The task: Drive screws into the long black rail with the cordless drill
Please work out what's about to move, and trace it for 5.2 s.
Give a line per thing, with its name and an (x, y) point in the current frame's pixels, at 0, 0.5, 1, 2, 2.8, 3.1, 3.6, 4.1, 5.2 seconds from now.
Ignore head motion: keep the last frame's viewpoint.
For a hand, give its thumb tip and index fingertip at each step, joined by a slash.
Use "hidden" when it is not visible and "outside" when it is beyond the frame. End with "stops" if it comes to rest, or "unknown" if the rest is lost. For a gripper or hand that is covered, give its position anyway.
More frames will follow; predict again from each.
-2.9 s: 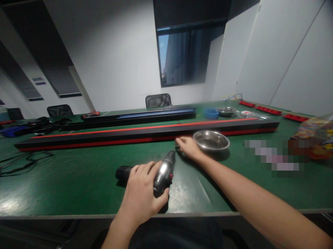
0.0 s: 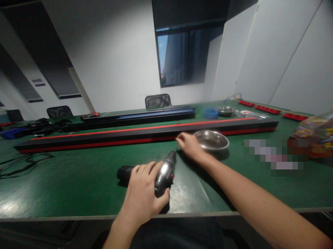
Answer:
right hand: (177, 139)/(176, 140) (179, 142)/(177, 141) (179, 143)/(176, 142) (182, 144)/(176, 142) (180, 144)/(176, 142) stops

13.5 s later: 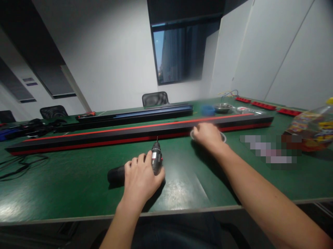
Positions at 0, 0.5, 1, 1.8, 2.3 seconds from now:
black and silver cordless drill: (156, 159) (156, 159) (162, 173) stops
left hand: (160, 166)/(153, 154) (159, 167)/(154, 155) (164, 185)/(162, 164) stops

